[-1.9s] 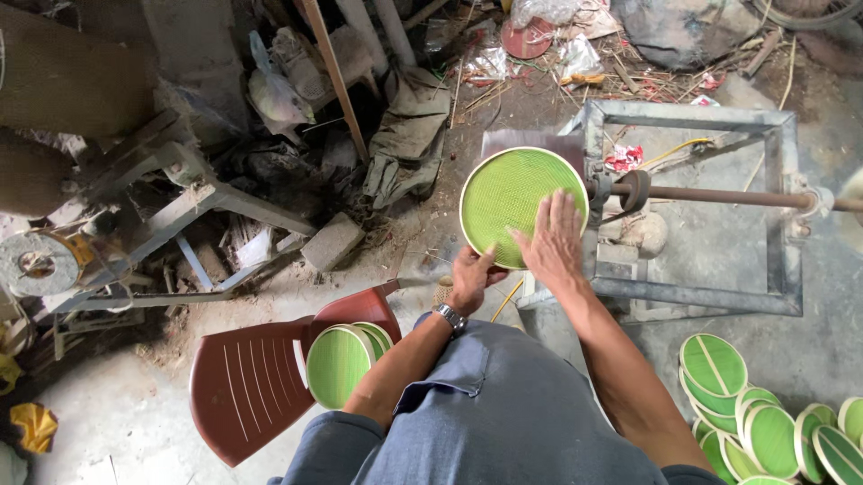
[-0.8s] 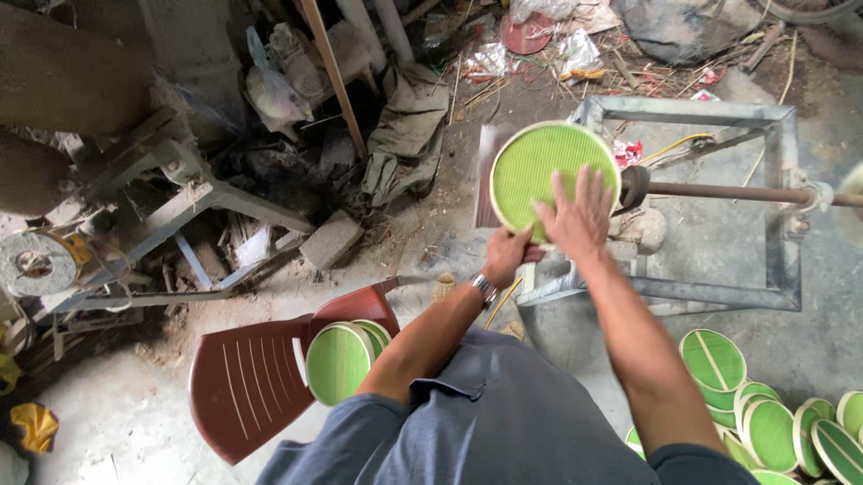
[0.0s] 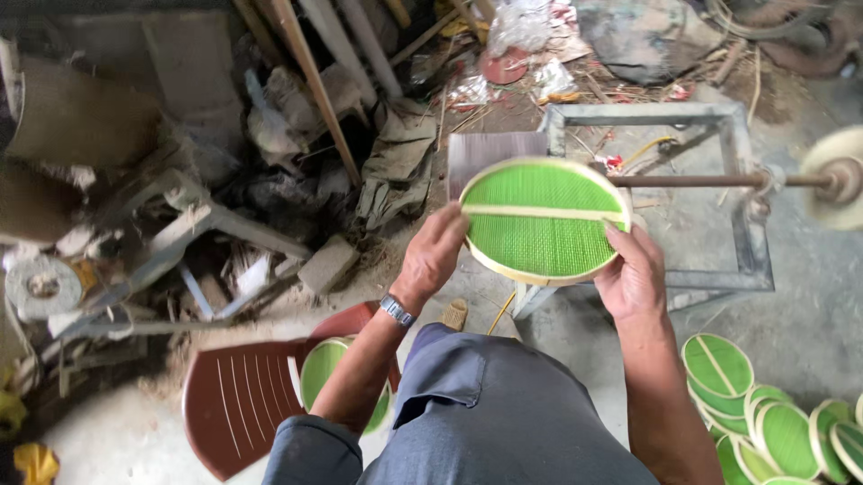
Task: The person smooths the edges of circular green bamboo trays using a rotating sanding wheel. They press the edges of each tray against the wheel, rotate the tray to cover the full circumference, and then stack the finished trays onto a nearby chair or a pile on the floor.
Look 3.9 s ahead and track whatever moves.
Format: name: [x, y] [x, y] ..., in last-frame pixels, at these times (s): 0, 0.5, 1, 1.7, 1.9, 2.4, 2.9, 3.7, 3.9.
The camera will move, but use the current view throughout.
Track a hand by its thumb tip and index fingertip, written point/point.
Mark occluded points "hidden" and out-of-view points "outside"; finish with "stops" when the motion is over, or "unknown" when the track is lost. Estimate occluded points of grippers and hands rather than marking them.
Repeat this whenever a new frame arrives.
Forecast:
round green bamboo tray: [545, 220] [670, 216] [684, 248] [729, 465] outside outside hidden hidden hidden
round green bamboo tray: [332, 376] [332, 376] [332, 376] [332, 376] [332, 376] [332, 376] [332, 376] [281, 350] [277, 351]
left hand: [457, 237]/[463, 219] [560, 220]/[568, 197] [578, 233]/[590, 214] [564, 315]/[563, 310] [540, 309]/[538, 306] [464, 334]/[458, 332] [366, 340]/[366, 348] [304, 363]/[312, 366] [302, 364]/[312, 362]
right hand: [623, 226]/[600, 210] [698, 280]/[732, 251] [735, 329]/[737, 301] outside outside [591, 369]/[590, 371] [521, 385]/[525, 388] [362, 339]/[370, 333] [362, 340]/[371, 332]

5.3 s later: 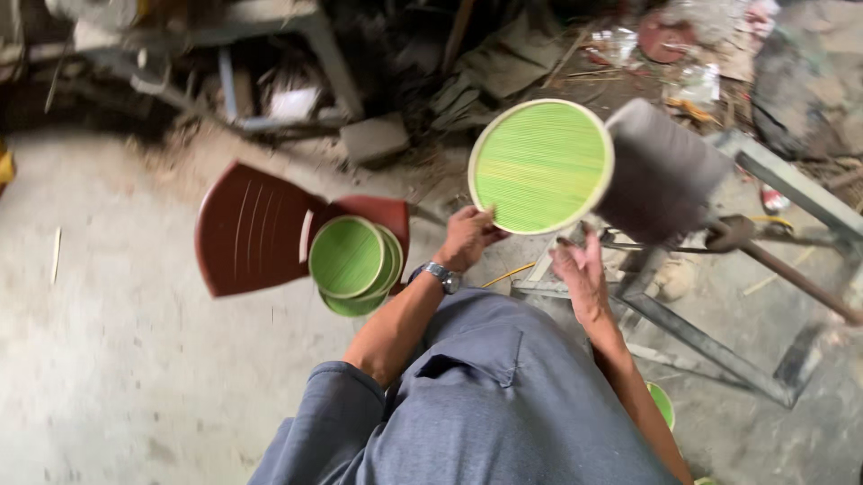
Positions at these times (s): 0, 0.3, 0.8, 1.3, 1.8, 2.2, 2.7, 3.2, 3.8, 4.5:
round green bamboo tray: [541, 167] [733, 191] [744, 203] [728, 175] [752, 167] [738, 195] [757, 160] [757, 183] [743, 174] [747, 191]
left hand: [488, 208]/[494, 211] [626, 232]/[621, 224] [642, 261]/[641, 242] [654, 253]/[652, 241] [700, 236]/[696, 226] [635, 261]/[644, 226] [690, 230]/[679, 220] [644, 244]/[654, 208] [667, 243]/[651, 236] [640, 262]/[655, 228]
right hand: [563, 254]/[578, 231] [701, 237]/[720, 246] [712, 240]/[739, 247] [704, 255]/[728, 240] [659, 226]/[693, 220] [691, 235]/[687, 244] [651, 262]/[686, 242] [682, 233]/[677, 245] [673, 261]/[698, 246] [690, 234]/[678, 251]

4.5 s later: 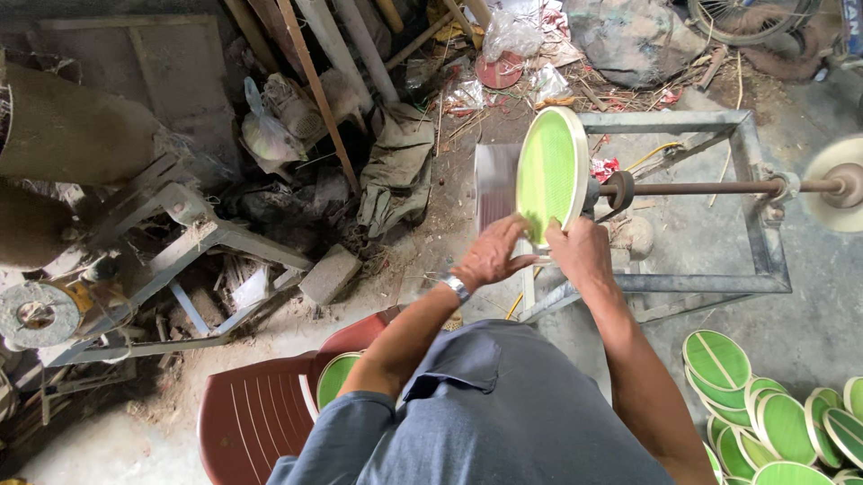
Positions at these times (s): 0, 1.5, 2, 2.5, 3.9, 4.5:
round green bamboo tray: [552, 176] [536, 159] [554, 174] [540, 168] [546, 162] [555, 180]
left hand: [537, 259]/[531, 226] [547, 222]/[531, 226] [531, 243]/[524, 214] [549, 242]/[531, 237] [560, 214]/[544, 216] [546, 253]/[537, 242]
right hand: [551, 221]/[556, 235] [553, 251]/[562, 225] [550, 230]/[558, 228] [562, 236]/[573, 222] [539, 240]/[552, 219] [559, 226]/[567, 223]

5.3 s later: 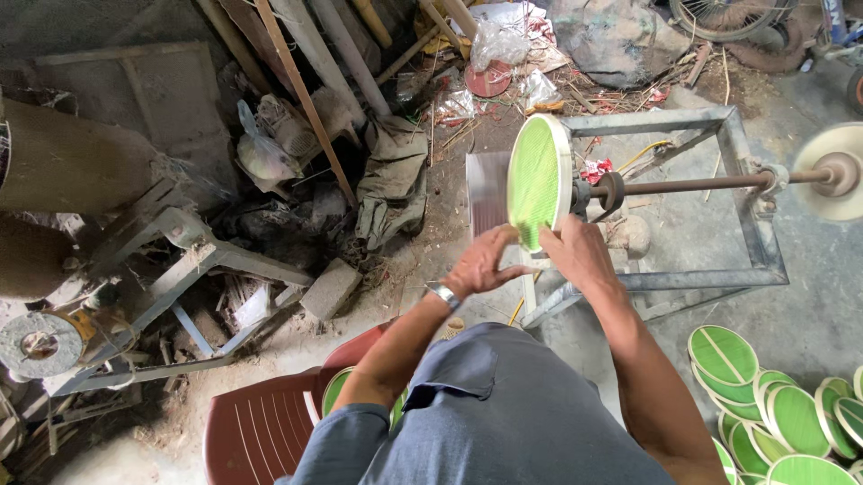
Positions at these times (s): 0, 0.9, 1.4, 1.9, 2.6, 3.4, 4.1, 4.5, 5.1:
round green bamboo tray: [538, 183] [547, 177] [528, 168] [538, 180] [534, 189] [545, 216] [522, 221] [525, 228] [524, 228]
left hand: [529, 265]/[521, 232] [523, 245]/[519, 218] [540, 230]/[525, 233] [522, 244]/[517, 219] [551, 247]/[540, 245] [475, 219]/[465, 204] [476, 242]/[468, 236] [477, 224]/[467, 214] [474, 224]/[465, 221]
right hand: [540, 226]/[552, 234] [544, 234]/[551, 245] [556, 244]/[562, 221] [540, 230]/[546, 248] [542, 278]/[545, 249] [563, 263]/[552, 251] [559, 238]/[557, 243] [561, 247]/[559, 253] [562, 235]/[564, 239]

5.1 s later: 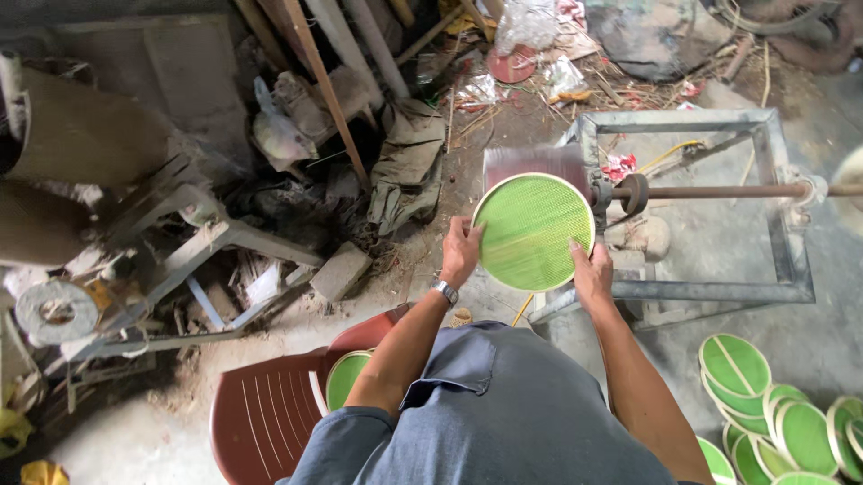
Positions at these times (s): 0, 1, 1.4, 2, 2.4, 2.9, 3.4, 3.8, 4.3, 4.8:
round green bamboo tray: [533, 232] [522, 241] [537, 233] [533, 234] [532, 229] [529, 225] [522, 222] [514, 227] [515, 227] [514, 241]
left hand: [481, 225]/[473, 222] [469, 229]/[464, 230] [481, 244]/[476, 241] [478, 251]/[481, 252] [499, 266]/[494, 253] [483, 255]/[488, 253] [481, 253]/[490, 254] [491, 264]/[495, 254] [483, 263]/[483, 258] [477, 269]/[482, 267]
right hand: [572, 242]/[574, 245] [559, 258]/[558, 264] [582, 235]/[599, 214] [576, 228]/[594, 206] [500, 230]/[520, 197] [499, 243]/[507, 211] [492, 247]/[498, 214] [486, 239]/[497, 204] [488, 229]/[503, 195] [479, 233]/[495, 195]

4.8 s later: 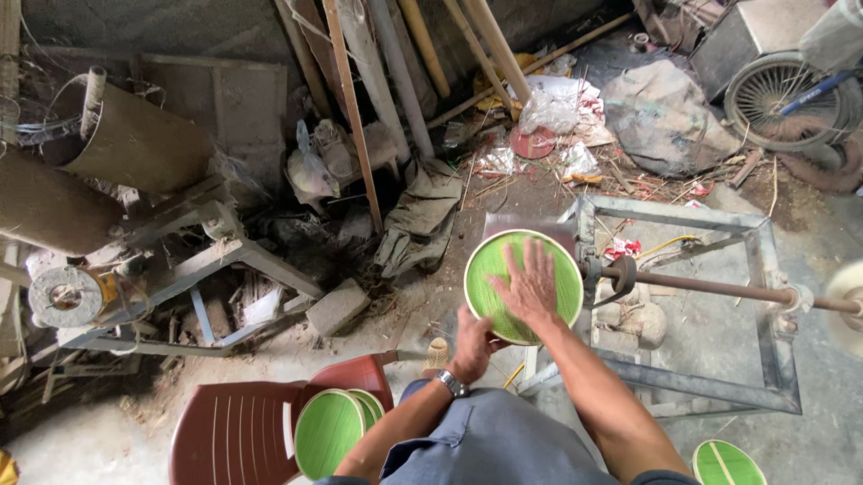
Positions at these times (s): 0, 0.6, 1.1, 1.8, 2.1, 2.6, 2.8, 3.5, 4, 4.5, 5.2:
round green bamboo tray: [523, 287] [518, 291] [516, 287] [509, 297] [510, 289] [514, 277] [509, 275] [527, 263] [524, 237] [530, 278] [535, 279]
left hand: [484, 309]/[489, 309] [482, 316]/[484, 309] [482, 313]/[482, 307] [458, 304]/[462, 302] [471, 318]/[473, 310] [481, 307]/[485, 305] [470, 293]/[474, 295] [496, 299]/[499, 303] [508, 276]/[516, 280] [502, 316]/[505, 316] [476, 276]/[463, 269]
right hand: [491, 275]/[510, 241] [484, 279]/[495, 248] [487, 278]/[501, 245] [482, 293]/[492, 255] [485, 282]/[497, 250] [485, 278]/[496, 247] [484, 287]/[487, 253] [500, 273]/[507, 240] [500, 248]/[507, 218] [508, 292]/[525, 262] [567, 302]/[584, 276]

